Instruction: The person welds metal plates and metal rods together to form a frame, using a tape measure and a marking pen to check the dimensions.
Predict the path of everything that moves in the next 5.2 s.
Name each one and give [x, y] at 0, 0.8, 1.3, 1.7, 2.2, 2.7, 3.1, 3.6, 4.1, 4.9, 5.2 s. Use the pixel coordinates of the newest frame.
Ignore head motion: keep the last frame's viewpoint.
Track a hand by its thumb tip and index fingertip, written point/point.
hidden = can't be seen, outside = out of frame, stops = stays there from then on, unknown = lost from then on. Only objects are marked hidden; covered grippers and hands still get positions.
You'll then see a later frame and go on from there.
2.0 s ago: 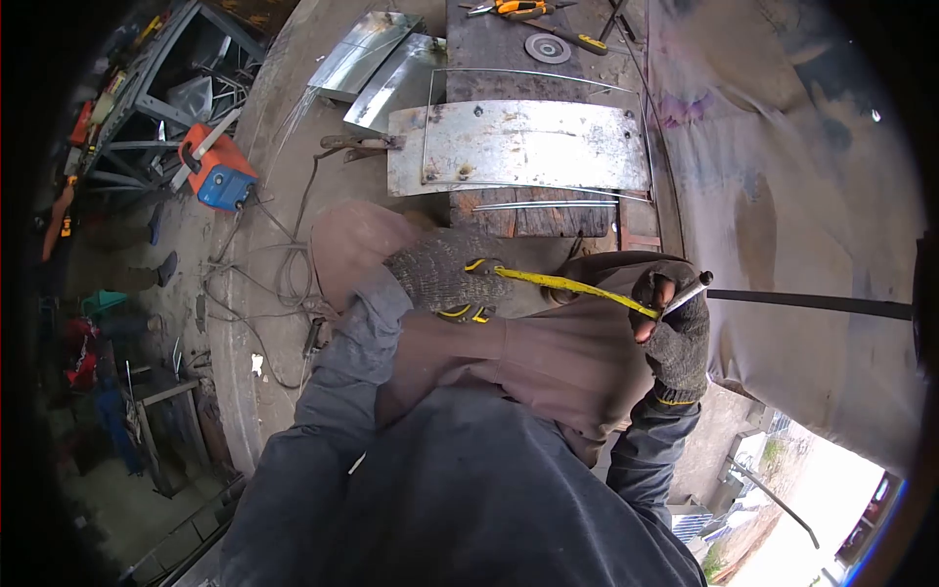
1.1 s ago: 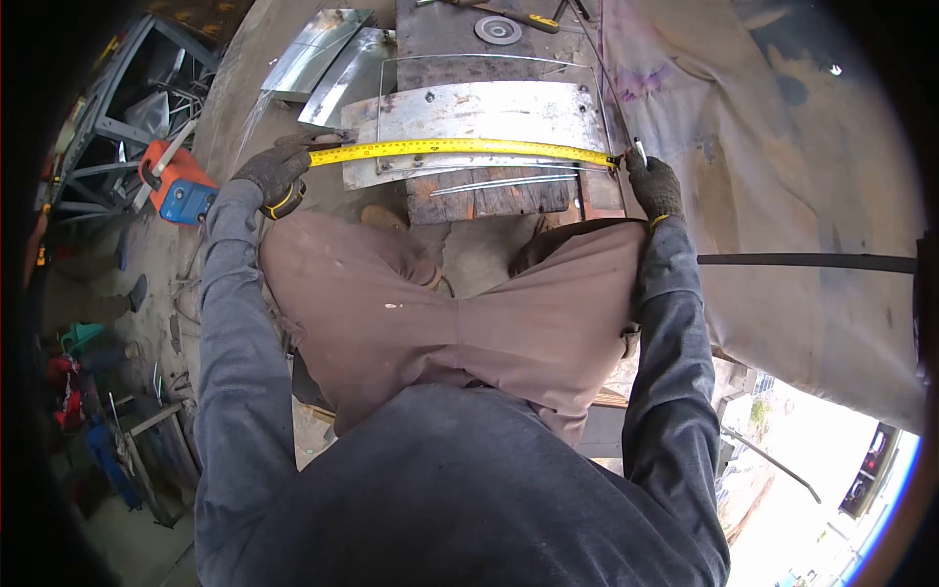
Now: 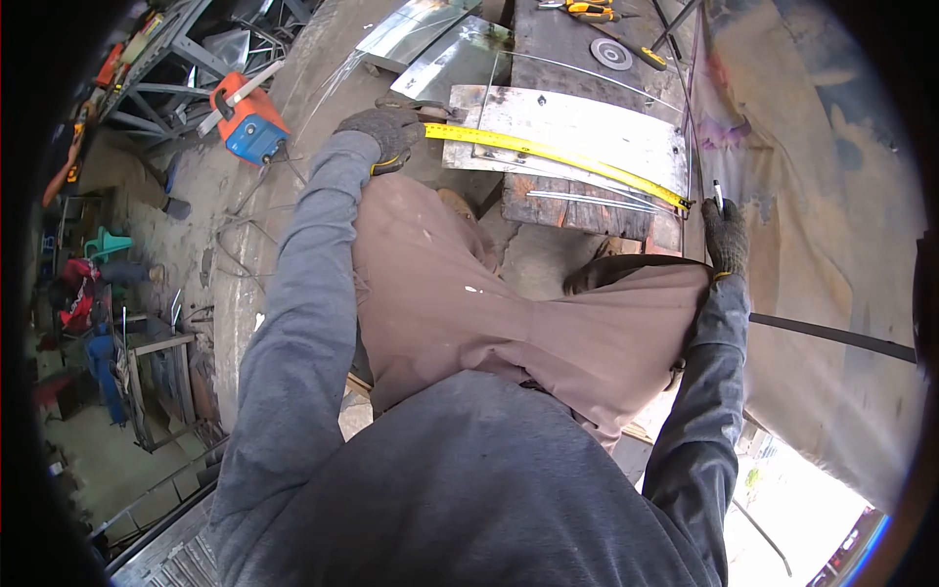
marking pen: [719, 195] [624, 198] [628, 182] [614, 208] [624, 204] [616, 205] [610, 202] hidden hidden [648, 220] [628, 224]
right hand: [705, 201]/[713, 209] [631, 220]/[631, 194] [653, 210]/[652, 192] [628, 225]/[634, 211] [634, 220]/[638, 203] [621, 225]/[624, 203] [614, 223]/[617, 202] [616, 231]/[641, 198] [644, 216]/[654, 190] [639, 211]/[650, 186] [626, 230]/[630, 186]

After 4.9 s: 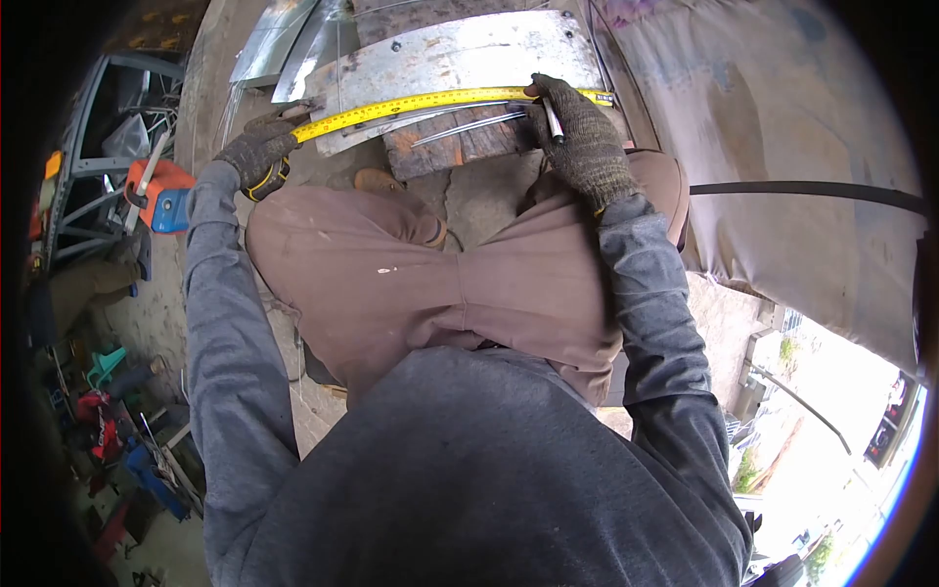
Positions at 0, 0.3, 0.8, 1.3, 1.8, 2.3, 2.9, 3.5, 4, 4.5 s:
marking pen: [552, 119] [533, 132] [528, 134] [523, 139] [508, 145] [562, 116] [533, 108] [528, 116] stops
right hand: [537, 114]/[540, 81] [536, 139]/[518, 90] [533, 138]/[514, 96] [535, 132]/[511, 102] [521, 142]/[494, 108] [517, 104]/[522, 88] [497, 101]/[499, 79] [493, 105]/[500, 94] [493, 107]/[496, 99] [494, 120]/[501, 99]

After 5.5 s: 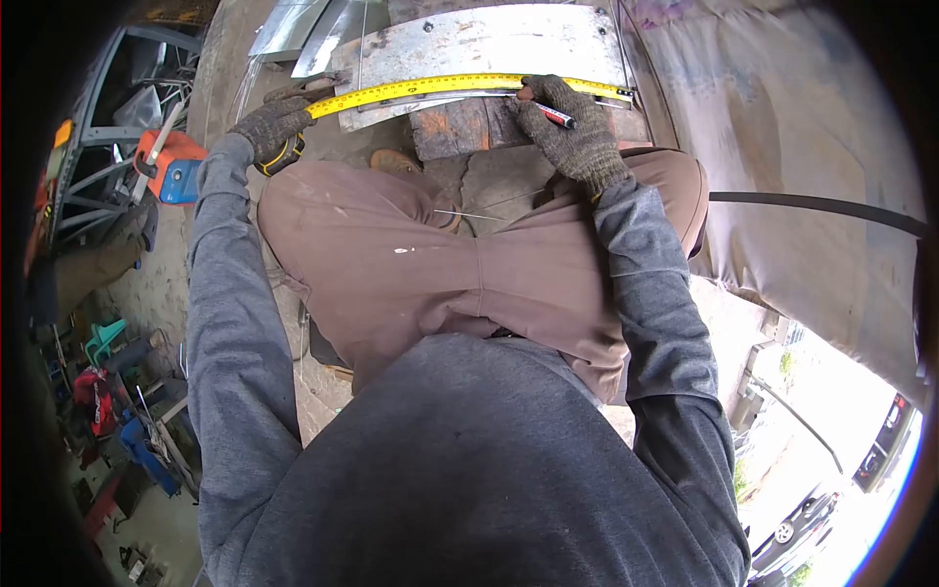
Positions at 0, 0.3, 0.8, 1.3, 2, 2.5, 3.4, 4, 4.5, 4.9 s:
marking pen: [550, 113] [550, 114] [550, 113] [553, 115] [525, 127] [527, 113] outside outside outside outside
rectangular metal rod frame: [490, 40] [490, 40] [490, 40] [490, 40] [491, 38] [490, 37] outside outside outside outside
left hand: [292, 131]/[307, 120] [298, 133]/[306, 120] [303, 124]/[307, 118] [279, 109]/[281, 104] [256, 124]/[249, 114] [253, 125]/[260, 118] [258, 128]/[261, 126] [255, 125]/[264, 121] stops
right hand: [521, 109]/[530, 92] [520, 104]/[529, 89] [523, 106]/[530, 89] [521, 105]/[515, 90] [526, 113]/[505, 81] [531, 108]/[502, 73] outside outside outside outside

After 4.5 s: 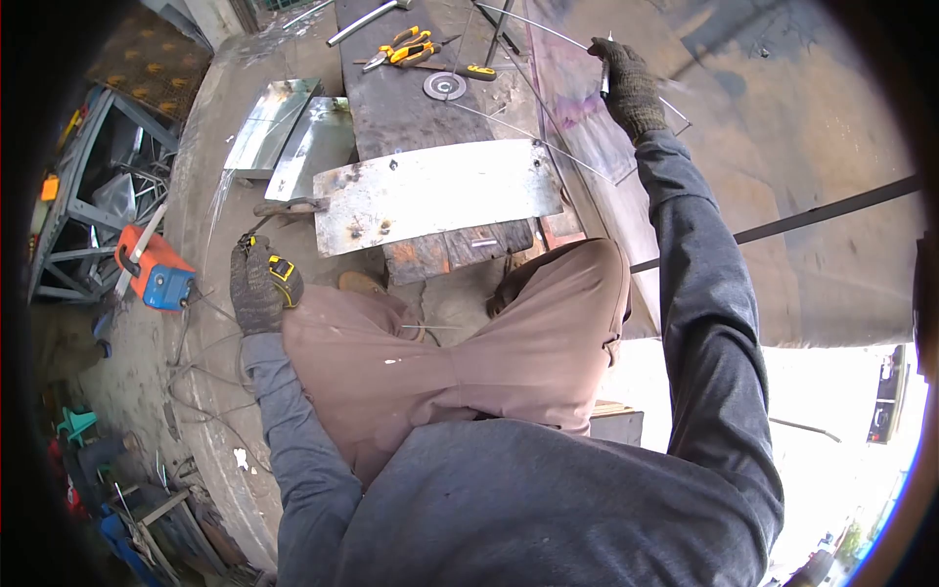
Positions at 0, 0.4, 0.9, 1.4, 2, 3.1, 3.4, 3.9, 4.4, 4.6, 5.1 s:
yellow and black tape measure: [282, 274] [282, 275] [280, 278] [285, 275] [286, 276] [287, 273] [283, 275] [321, 279] [389, 310] [320, 270] [306, 270]
marking pen: [606, 73] [594, 69] [637, 114] [632, 84] [486, 89] [471, 250] [473, 243] [470, 245] [517, 233] [605, 176] [587, 186]
rectangular metal rod frame: [565, 81] [559, 84] [608, 129] [578, 74] [447, 149] [435, 171] [442, 175] [447, 168] [442, 177] stops
left hand: [256, 245]/[261, 243] [255, 245]/[263, 245] [256, 246]/[262, 248] [260, 242]/[266, 242] [258, 250]/[265, 244] [259, 245]/[263, 242] [262, 243]/[265, 243] [320, 249]/[315, 229] [402, 281]/[395, 261] [342, 240]/[331, 235] [308, 242]/[320, 231]
right hand: [604, 70]/[591, 43] [599, 62]/[572, 34] [637, 114]/[625, 84] [626, 73]/[607, 47] [484, 85]/[454, 77] [470, 239]/[439, 224] [475, 247]/[446, 218] [454, 238]/[440, 213] [490, 235]/[494, 213] [576, 176]/[583, 167] [572, 186]/[579, 179]

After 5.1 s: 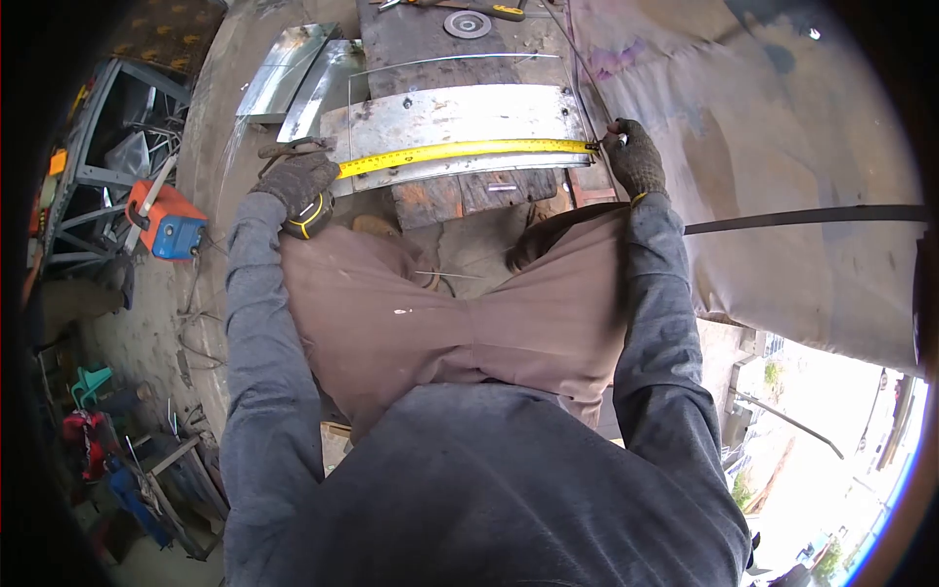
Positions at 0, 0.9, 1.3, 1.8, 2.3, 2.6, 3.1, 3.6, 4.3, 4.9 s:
yellow and black tape measure: [310, 213] [301, 218] [299, 221] [291, 221] stops
marking pen: [621, 138] [523, 182] stops
left hand: [314, 184]/[329, 173] [322, 190]/[325, 184] [324, 196]/[322, 185] [304, 195]/[315, 183] [303, 192]/[309, 189] [305, 195]/[310, 195] [318, 192]/[314, 193] [308, 198]/[313, 194] [303, 199]/[306, 196] [299, 203]/[313, 193]
right hand: [604, 137]/[613, 130] [499, 172]/[497, 159] [494, 180]/[492, 165] [499, 178]/[499, 161] stops

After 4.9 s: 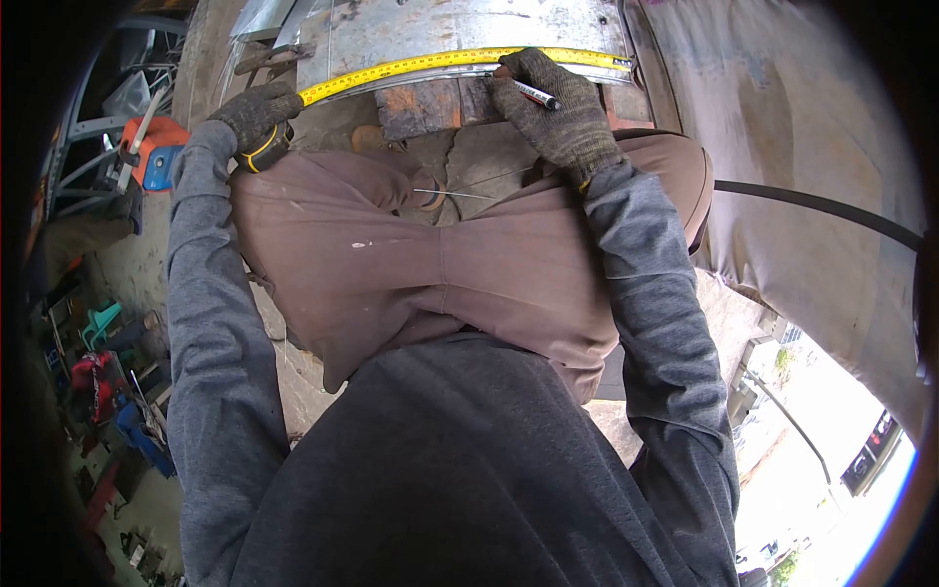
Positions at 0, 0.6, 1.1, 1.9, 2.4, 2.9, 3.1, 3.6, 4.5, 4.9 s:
yellow and black tape measure: [266, 147] [266, 147] [267, 147] [269, 148] [266, 146] [252, 135] [256, 127] [248, 126] [246, 137] [247, 136]
marking pen: [534, 94] [531, 94] [532, 93] [530, 95] [546, 87] [671, 91] [627, 98] [602, 133] [586, 144] [590, 127]
left hand: [275, 119]/[291, 107] [286, 113]/[289, 109] [277, 118]/[290, 106] [284, 118]/[292, 109] [279, 119]/[289, 108] [277, 100]/[285, 96] [272, 97]/[286, 94] [278, 92]/[286, 91] [282, 101]/[279, 105] [281, 102]/[280, 105]
right hand: [497, 87]/[508, 71] [495, 86]/[508, 68] [496, 89]/[505, 68] [496, 85]/[507, 69] [512, 74]/[524, 59] [632, 58]/[633, 48] [601, 81]/[606, 63] [577, 119]/[588, 96] [565, 127]/[575, 102] [572, 120]/[575, 90]

